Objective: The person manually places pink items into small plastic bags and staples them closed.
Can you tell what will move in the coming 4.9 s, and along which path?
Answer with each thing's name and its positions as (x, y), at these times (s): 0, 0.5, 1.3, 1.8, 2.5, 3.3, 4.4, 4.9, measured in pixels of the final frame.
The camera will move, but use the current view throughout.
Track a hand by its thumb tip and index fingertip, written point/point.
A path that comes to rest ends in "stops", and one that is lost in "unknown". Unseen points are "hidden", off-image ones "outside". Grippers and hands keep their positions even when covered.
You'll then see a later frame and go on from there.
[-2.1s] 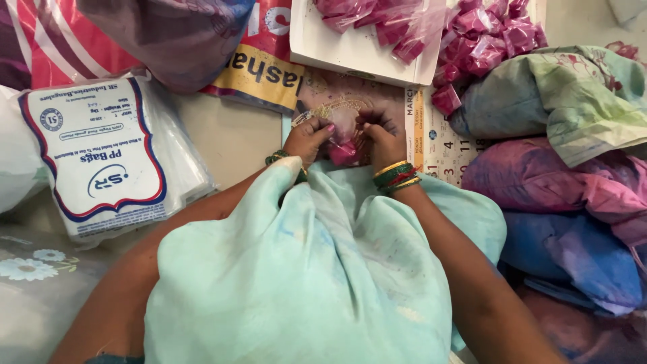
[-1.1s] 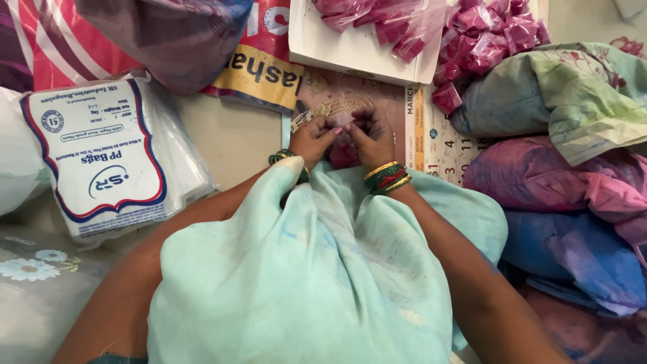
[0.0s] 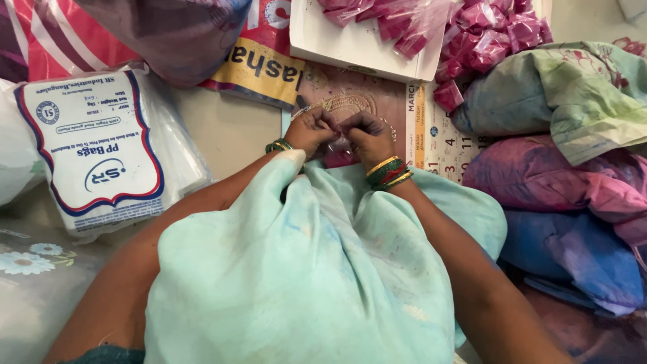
small clear packet of pink items: (339, 151) (340, 148) (337, 148) (338, 148) (336, 147) (334, 141) (330, 142) (328, 139)
left hand: (336, 135)/(333, 127) (334, 129)/(334, 128) (333, 132)/(332, 123) (331, 134)/(333, 129) (334, 136)/(332, 133) (335, 125)/(333, 121) (327, 129)/(329, 123) (324, 121)/(323, 117)

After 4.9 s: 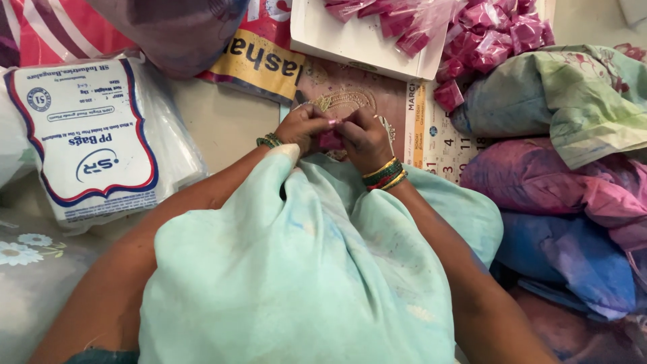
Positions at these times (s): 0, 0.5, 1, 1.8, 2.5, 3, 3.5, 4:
small clear packet of pink items: (331, 138) (331, 137) (332, 139) (326, 136) (357, 139) stops
white and metal stapler: hidden hidden hidden (379, 127) (394, 113) (383, 123) stops
left hand: (327, 120)/(326, 116) (331, 125)/(328, 120) (333, 129)/(330, 124) (324, 127)/(325, 122) (352, 132)/(350, 126) (355, 134)/(353, 124) (358, 136)/(357, 123) (358, 136)/(360, 130)
right hand: (339, 132)/(338, 127) (345, 127)/(340, 115) (340, 130)/(344, 126) (370, 131)/(388, 119) (426, 94)/(411, 85) (422, 90)/(400, 99) (423, 88)/(400, 104) (421, 86)/(397, 104)

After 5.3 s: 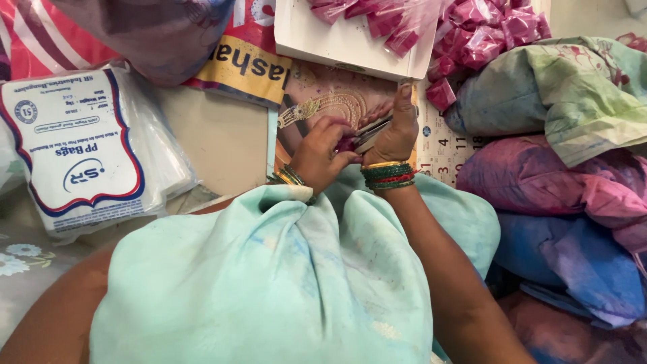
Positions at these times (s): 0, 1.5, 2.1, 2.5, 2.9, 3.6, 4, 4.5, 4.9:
small clear packet of pink items: (346, 144) (341, 144) (337, 145) (336, 142) (329, 117) (327, 131) (349, 136) (456, 146) (456, 146)
white and metal stapler: (372, 131) (366, 129) (385, 114) (365, 112) (350, 135) stops
left hand: (355, 156)/(350, 129) (349, 153)/(344, 139) (328, 134)/(325, 132) (324, 130)/(320, 128) (318, 117)/(313, 113) (318, 119)/(313, 117) (323, 122)/(319, 113) (322, 131)/(315, 113) (315, 123)/(309, 115)
right hand: (410, 87)/(390, 111) (402, 85)/(383, 115) (423, 73)/(397, 92) (350, 107)/(372, 106) (343, 125)/(336, 99) (331, 122)/(331, 113) (357, 125)/(358, 123) (379, 92)/(382, 84) (346, 26)/(359, 3)

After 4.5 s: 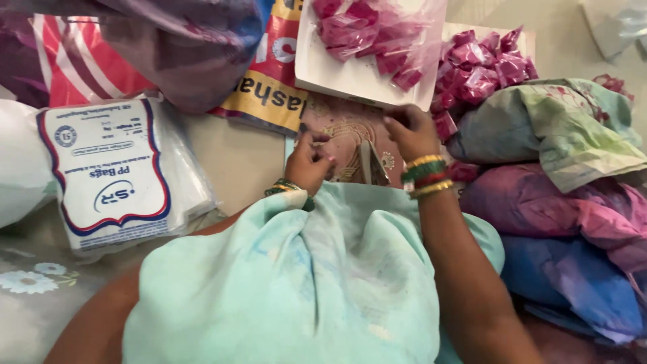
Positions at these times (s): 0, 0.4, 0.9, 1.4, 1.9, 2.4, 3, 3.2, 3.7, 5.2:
small clear packet of pink items: hidden (362, 47) (362, 128) (346, 160) (348, 151) (333, 154) (329, 149) (327, 151) (329, 152) (332, 166)
left hand: (333, 156)/(326, 139) (326, 148)/(320, 140) (348, 153)/(343, 118) (338, 168)/(349, 152) (333, 158)/(344, 154) (321, 155)/(331, 145) (308, 145)/(317, 143) (310, 148)/(321, 146) (308, 137)/(313, 137) (337, 187)/(329, 170)
right hand: (387, 119)/(390, 112) (356, 59)/(368, 40) (379, 141)/(375, 132) (358, 171)/(355, 164) (358, 160)/(360, 152) (346, 159)/(351, 158) (350, 161)/(345, 153) (349, 161)/(342, 156) (346, 157)/(348, 152) (347, 150)/(341, 153)

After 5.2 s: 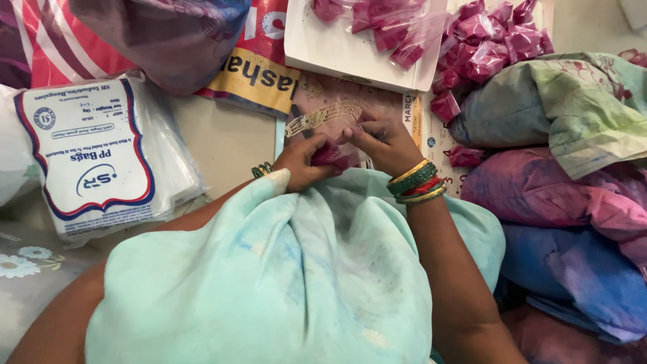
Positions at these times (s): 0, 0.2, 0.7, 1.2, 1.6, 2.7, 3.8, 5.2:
small clear packet of pink items: (334, 151) (328, 151) (328, 148) (334, 148) (331, 143) (331, 149) (327, 138) (323, 131)
left hand: (338, 173)/(330, 156) (338, 171)/(328, 154) (332, 167)/(320, 136) (333, 164)/(336, 140) (325, 157)/(328, 143) (335, 155)/(329, 148) (321, 146)/(320, 133) (317, 129)/(307, 121)
right hand: (348, 134)/(342, 137) (342, 153)/(337, 145) (348, 148)/(349, 141) (353, 146)/(351, 141) (358, 134)/(352, 126) (346, 149)/(344, 140) (333, 156)/(337, 129) (333, 145)/(335, 124)

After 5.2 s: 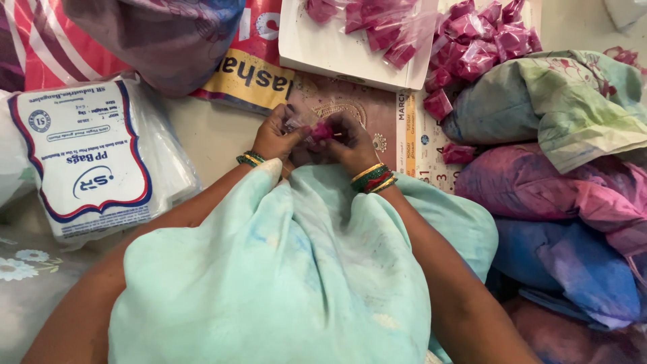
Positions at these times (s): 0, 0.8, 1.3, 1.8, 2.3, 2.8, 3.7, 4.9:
small clear packet of pink items: (315, 130) (314, 133) (319, 138) (326, 139) (321, 137) (333, 132) (334, 132) (340, 120)
left hand: (310, 128)/(299, 120) (305, 129)/(298, 114) (311, 129)/(309, 123) (321, 139)/(326, 124) (319, 158)/(312, 144) (333, 143)/(326, 130) (331, 129)/(326, 109) (336, 127)/(332, 117)
right hand: (326, 144)/(328, 123) (326, 144)/(327, 122) (327, 145)/(322, 130) (324, 147)/(324, 132) (327, 144)/(333, 138) (339, 140)/(341, 131) (346, 127)/(350, 112) (345, 121)/(349, 116)

